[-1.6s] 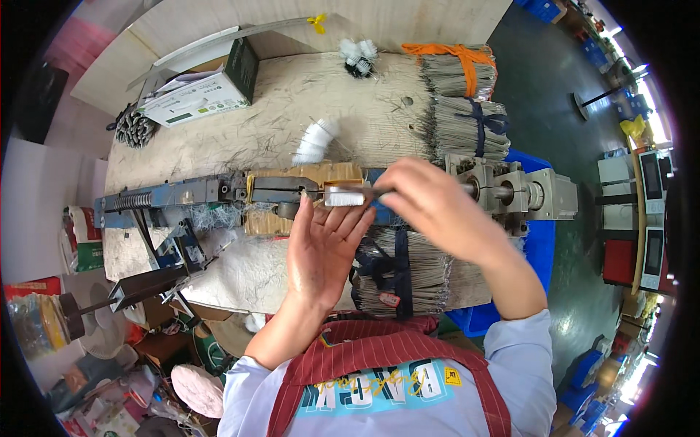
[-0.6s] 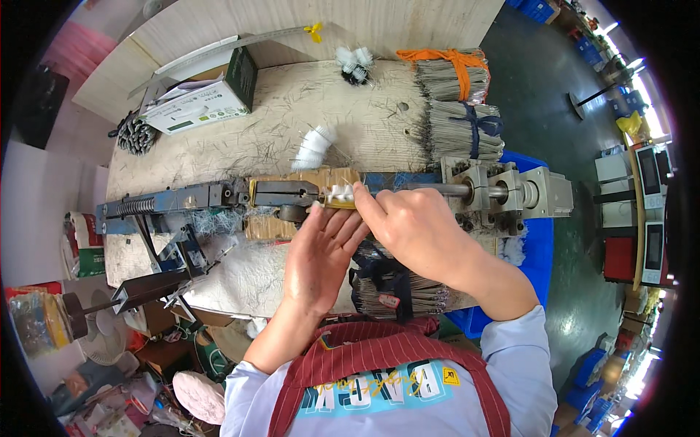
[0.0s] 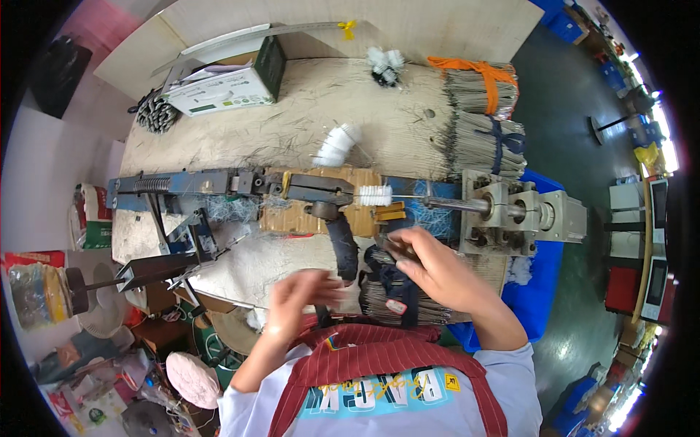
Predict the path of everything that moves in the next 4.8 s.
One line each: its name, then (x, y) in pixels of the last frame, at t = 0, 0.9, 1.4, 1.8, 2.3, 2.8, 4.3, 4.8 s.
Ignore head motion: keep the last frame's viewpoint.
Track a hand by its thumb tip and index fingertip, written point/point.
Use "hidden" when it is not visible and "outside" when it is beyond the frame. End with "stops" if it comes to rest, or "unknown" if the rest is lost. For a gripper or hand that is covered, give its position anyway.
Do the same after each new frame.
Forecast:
black cloth-wrapped clamp lever: (342, 246) (346, 258) (279, 242) (279, 240) (311, 241) (359, 248) stops
small flat metal plate: (398, 249) (383, 266) (378, 168) (416, 203) (461, 252) (448, 303) (461, 293) (477, 276)
white bristle wire brush: (375, 196) (375, 196) (376, 160) (347, 125) (343, 132) stops
left hand: (313, 273)/(329, 274) (313, 287)/(291, 267) (252, 248)/(262, 244) (253, 242)/(261, 241) (275, 250)/(279, 243) (289, 267)/(295, 263) (375, 307)/(363, 289) (368, 296)/(360, 289)
right hand: (400, 261)/(398, 238) (372, 278)/(374, 255) (409, 172)/(408, 172) (365, 138)/(368, 137) (455, 258)/(468, 255) (431, 315)/(449, 298) (438, 300)/(460, 277) (461, 278)/(476, 269)

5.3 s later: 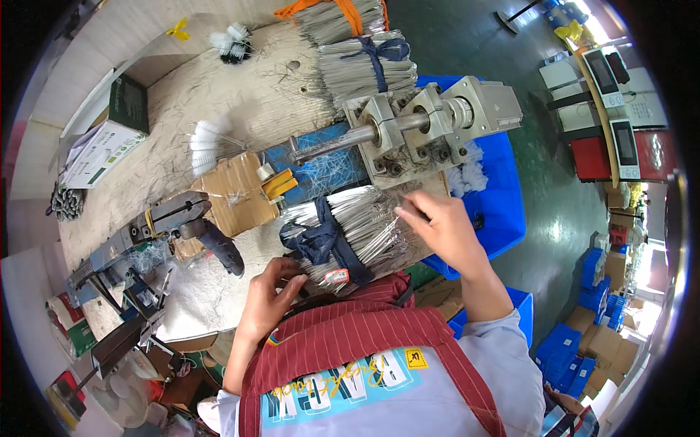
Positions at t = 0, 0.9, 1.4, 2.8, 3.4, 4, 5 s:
black cloth-wrapped clamp lever: (222, 249) (222, 249) (222, 249) (228, 253) (204, 263) stops
yellow slotted guide block: (279, 184) (279, 184) hidden hidden hidden (288, 220) (251, 179)
small flat metal plate: (413, 209) (312, 136) (235, 215) (200, 202) hidden hidden (269, 158)
white bristle wire brush: hidden hidden hidden hidden (255, 178) (255, 178) (240, 184)
left hand: (301, 278)/(294, 266) (253, 173)/(254, 158) (216, 208)/(218, 199) (277, 244)/(280, 259) (253, 274)/(240, 261) (178, 289)/(188, 290) (246, 189)/(270, 189)
right hand: (402, 210)/(408, 198) (347, 136)/(337, 123) (254, 189)/(255, 182) (226, 199)/(231, 194) (284, 205)/(279, 199) (307, 210)/(300, 192) (284, 161)/(284, 154)

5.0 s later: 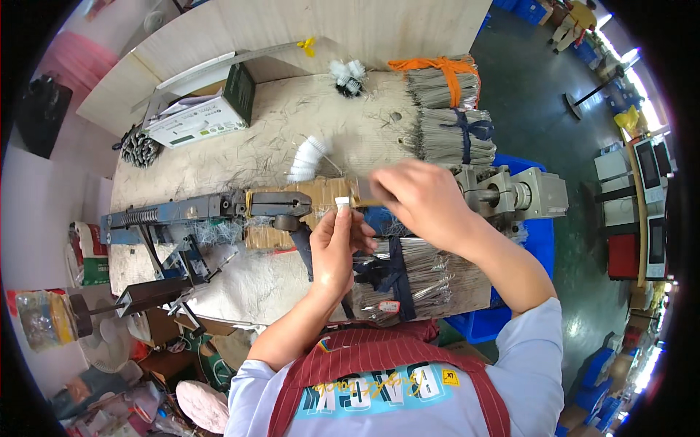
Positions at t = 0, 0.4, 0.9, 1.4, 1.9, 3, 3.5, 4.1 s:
black cloth-wrapped clamp lever: (303, 247) (303, 247) (303, 247) (303, 247) (303, 247) (303, 247) (319, 261) (263, 253)
yellow slotted guide block: (369, 201) (351, 200) (335, 215) stops
small flat metal plate: (374, 190) (344, 187) (344, 191) (345, 195) (346, 201) (354, 268) (375, 272) (352, 193)
white bristle wire brush: (342, 202) (341, 204) (337, 207) (334, 201) (332, 205) (352, 200) (352, 200) (347, 180)
left hand: (342, 208)/(360, 215) (341, 209)/(360, 221) (302, 206)/(346, 202) (300, 211)/(341, 203) (299, 211)/(341, 204) (184, 337)/(193, 339) (233, 326)/(214, 321) (240, 269)/(247, 261)
right hand: (385, 197)/(388, 191) (355, 202)/(362, 189) (380, 178)/(380, 162) (361, 211)/(366, 202) (371, 227)/(355, 197) (358, 278)/(362, 257) (355, 288)/(358, 263) (380, 187)/(383, 190)

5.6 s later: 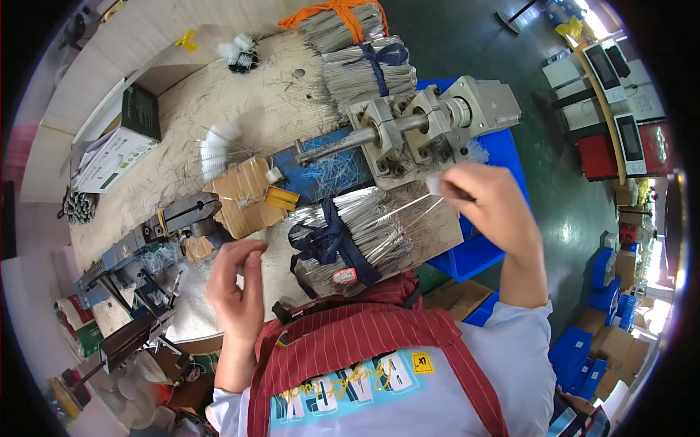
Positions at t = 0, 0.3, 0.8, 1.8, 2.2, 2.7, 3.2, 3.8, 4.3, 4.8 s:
black cloth-wrapped clamp lever: (219, 237) (219, 237) (219, 237) (163, 281) (228, 243) (212, 256) stops
yellow slotted guide block: (281, 198) (281, 198) (281, 198) (281, 198) (281, 198) (286, 197) (304, 225) (256, 147) (246, 181) (247, 183)
small flat metal plate: (443, 188) (328, 153) (239, 222) (219, 191) (253, 186) (291, 181) (335, 199) (280, 129) (250, 169) (248, 166)
white bristle wire brush: (413, 208) hidden hidden hidden (284, 172) (284, 172) (284, 172) (263, 178) (256, 184) (255, 184)
left hand: (255, 255)/(260, 246) (271, 195)/(272, 183) (224, 217)/(225, 212) (211, 281)/(228, 280) (288, 249)/(277, 243) (196, 294)/(207, 294) (198, 290)/(213, 293) (257, 186)/(279, 191) (257, 190)/(282, 196) (255, 190)/(279, 196)
right hand: (443, 204)/(444, 190) (361, 153)/(356, 146) (256, 199)/(256, 192) (239, 193)/(247, 185) (276, 250)/(278, 235) (305, 186)/(301, 172) (328, 222)/(322, 206) (292, 139)/(286, 121) (266, 172)/(267, 160) (264, 182)/(268, 171)

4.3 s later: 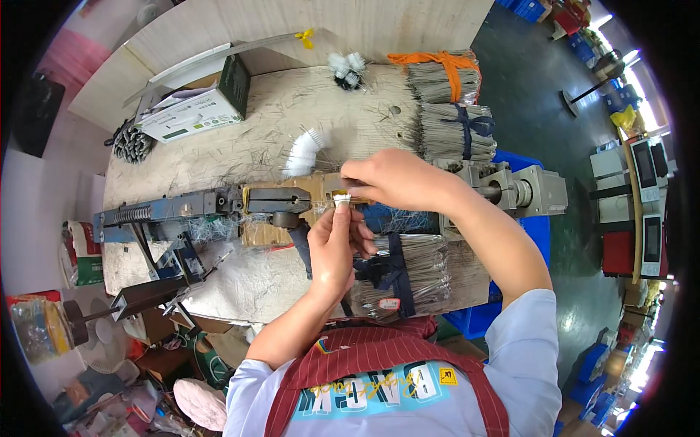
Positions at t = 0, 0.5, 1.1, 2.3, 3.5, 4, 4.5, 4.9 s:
black cloth-wrapped clamp lever: (301, 246) (301, 246) (301, 246) (301, 246) (301, 246) (323, 251) (247, 245) (262, 249)
small flat metal plate: (339, 184) (341, 181) hidden (350, 197) (376, 262) (371, 232) (366, 198) (323, 135)
white bristle wire brush: (341, 199) (340, 199) (344, 202) (334, 200) (352, 196) (352, 196) (351, 183) (309, 136)
left hand: (341, 204)/(360, 217) (339, 203)/(357, 217) (311, 201)/(351, 196) (301, 206)/(339, 196) (186, 334)/(198, 337) (191, 341)/(183, 341) (217, 269)/(222, 261) (239, 259)/(247, 255)
right hand: (354, 192)/(357, 181) (353, 201)/(356, 192) (368, 175)/(371, 158) (375, 216)/(367, 190) (365, 277)/(371, 262) (348, 283)/(363, 260) (390, 194)/(392, 191) (341, 142)/(344, 138)

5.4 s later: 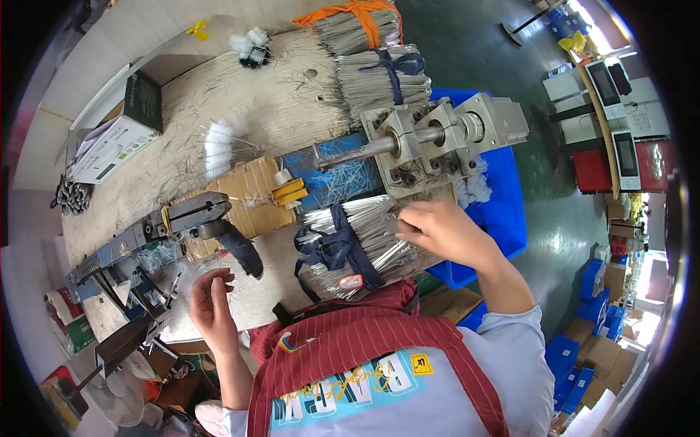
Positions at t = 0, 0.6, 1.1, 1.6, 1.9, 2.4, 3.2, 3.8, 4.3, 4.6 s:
black cloth-wrapped clamp lever: (241, 250) (241, 250) (241, 250) (241, 250) (235, 255) (202, 281) (233, 258) stops
yellow slotted guide block: (289, 192) (289, 192) (289, 192) hidden hidden hidden (292, 197) (323, 236) (294, 191) (275, 207)
small flat metal plate: (407, 226) (439, 209) (315, 147) (233, 197) (226, 197) (224, 191) (295, 181) (350, 210) (320, 203) (299, 199)
thin folded metal wire: hidden (414, 215) (297, 152) hidden hidden hidden hidden (270, 186) stops
tuft of white bristles: hidden hidden hidden hidden hidden hidden hidden (197, 290) (276, 177) (271, 183)
left hand: (217, 281)/(220, 273) (289, 251)/(300, 239) (275, 175)/(266, 174) (190, 248)/(189, 247) (253, 233)/(253, 228) (218, 293)/(225, 283) (212, 292)/(215, 287) (200, 293)/(216, 296) (275, 183)/(295, 193) (269, 189)/(290, 191)
right hand: (404, 234)/(416, 227) (446, 217)/(449, 208) (341, 138)/(345, 131) (251, 196)/(260, 188) (245, 199)/(254, 192) (245, 195)/(255, 187) (314, 185)/(309, 176) (344, 227)/(334, 215) (321, 183)/(316, 158) (309, 191)/(308, 182)

